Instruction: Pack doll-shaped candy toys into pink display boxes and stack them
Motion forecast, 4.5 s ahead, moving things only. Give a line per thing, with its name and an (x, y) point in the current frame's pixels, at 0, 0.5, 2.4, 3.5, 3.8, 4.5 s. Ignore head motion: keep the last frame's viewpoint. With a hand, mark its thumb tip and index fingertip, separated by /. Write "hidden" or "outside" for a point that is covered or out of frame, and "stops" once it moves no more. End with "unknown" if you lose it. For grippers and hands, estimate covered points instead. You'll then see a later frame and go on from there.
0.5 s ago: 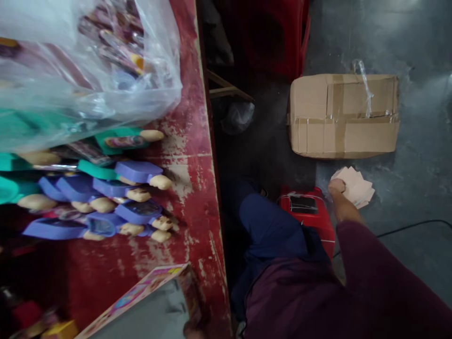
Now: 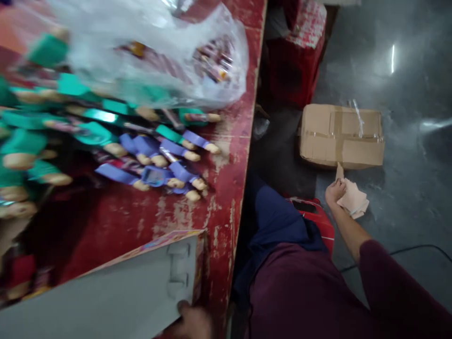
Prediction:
pale pink cardboard insert: (340, 175) (209, 282) (162, 324) outside (123, 314) (151, 285)
left hand: (203, 287)/(192, 277) outside/(152, 323) unknown
right hand: (333, 181)/(334, 177) (266, 291)/(248, 303) (176, 292)/(204, 256) (117, 282)/(54, 322) (141, 255)/(120, 271) (151, 261)/(164, 248)

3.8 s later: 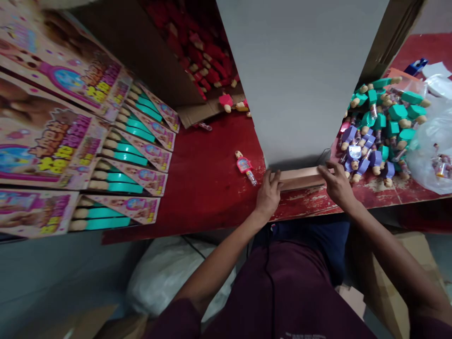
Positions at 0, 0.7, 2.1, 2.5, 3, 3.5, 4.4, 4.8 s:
pink display box with grey inside: (297, 99) (312, 94) (318, 118) stops
red doll candy toy: (244, 166) (244, 166) (261, 181) (317, 169) (295, 175) (287, 164) stops
red doll candy toy: (204, 126) (204, 126) (204, 126) (204, 126) (204, 126) (204, 126) (218, 143) (260, 193)
left hand: (280, 182)/(280, 171) (295, 177)/(297, 171) (267, 191)/(246, 176) (307, 208)/(306, 188) (312, 207)/(311, 189) (310, 208)/(309, 192) (218, 159)/(220, 154) (244, 212)/(253, 205)
right hand: (330, 176)/(317, 167) (315, 176)/(315, 177) (290, 202)/(288, 189) (315, 177)/(318, 172) (299, 178)/(295, 170) (290, 171)/(295, 167) (282, 207)/(282, 207) (261, 194)/(264, 183)

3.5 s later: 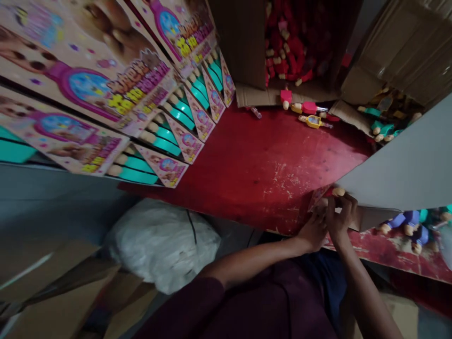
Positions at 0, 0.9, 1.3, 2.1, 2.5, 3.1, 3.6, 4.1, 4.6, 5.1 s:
pink display box with grey inside: (399, 174) (399, 174) (399, 174) (399, 174) (399, 174) (399, 174) (399, 174) (426, 155) (403, 168) (401, 171)
red doll candy toy: (255, 113) (264, 138) (303, 217) (333, 217) (327, 202) (336, 204) stops
red doll candy toy: (286, 97) (286, 97) (286, 97) (286, 97) (286, 97) (281, 142) (273, 223) (338, 232) (335, 227) (330, 216)
left hand: (328, 242)/(333, 225) (261, 155)/(262, 149) (277, 227)/(285, 221) (320, 237)/(327, 221) (319, 238)/(326, 223) unknown
right hand: (332, 201)/(336, 199) (308, 234)/(306, 231) (312, 224)/(314, 210) (338, 223)/(335, 211) (333, 212)/(340, 203) (331, 244)/(334, 237) (291, 250)/(298, 222) (337, 238)/(341, 227) (334, 231)/(334, 219) (331, 222)/(329, 212)

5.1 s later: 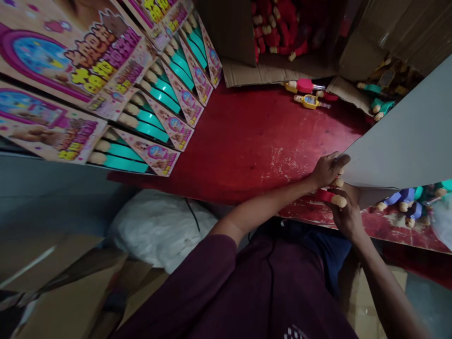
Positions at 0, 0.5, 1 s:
pink display box with grey inside: (403, 146) (402, 146) (413, 137)

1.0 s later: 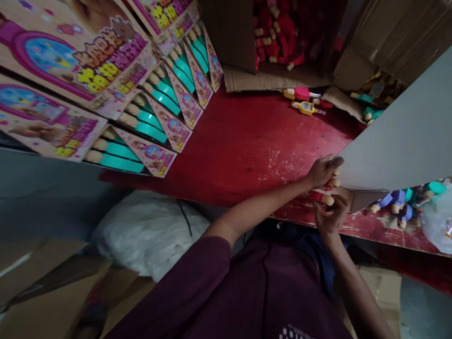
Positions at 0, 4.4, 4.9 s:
red doll candy toy: (320, 198) (237, 185) (237, 185)
yellow doll candy toy: hidden (318, 147) (333, 144)
right hand: (317, 202)/(331, 196) (318, 151)/(324, 144) (326, 147)/(331, 142)

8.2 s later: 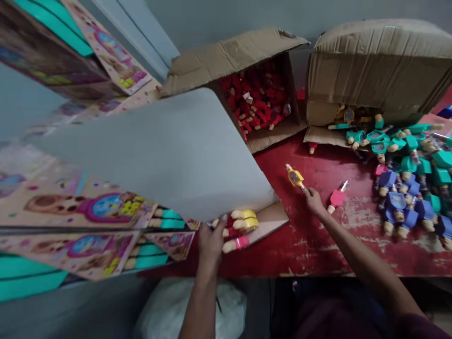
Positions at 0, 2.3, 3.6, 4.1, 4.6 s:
pink display box with grey inside: (187, 169) (261, 181) (261, 181) (261, 181) (262, 174)
yellow doll candy toy: (295, 177) (280, 239) (286, 237) (280, 236) (274, 233)
left hand: (229, 213)/(225, 211) (235, 308)/(246, 296) unknown
right hand: (304, 186)/(302, 193) (280, 243)/(274, 237) (283, 244)/(280, 233) (278, 243)/(277, 234) (274, 240)/(271, 233)

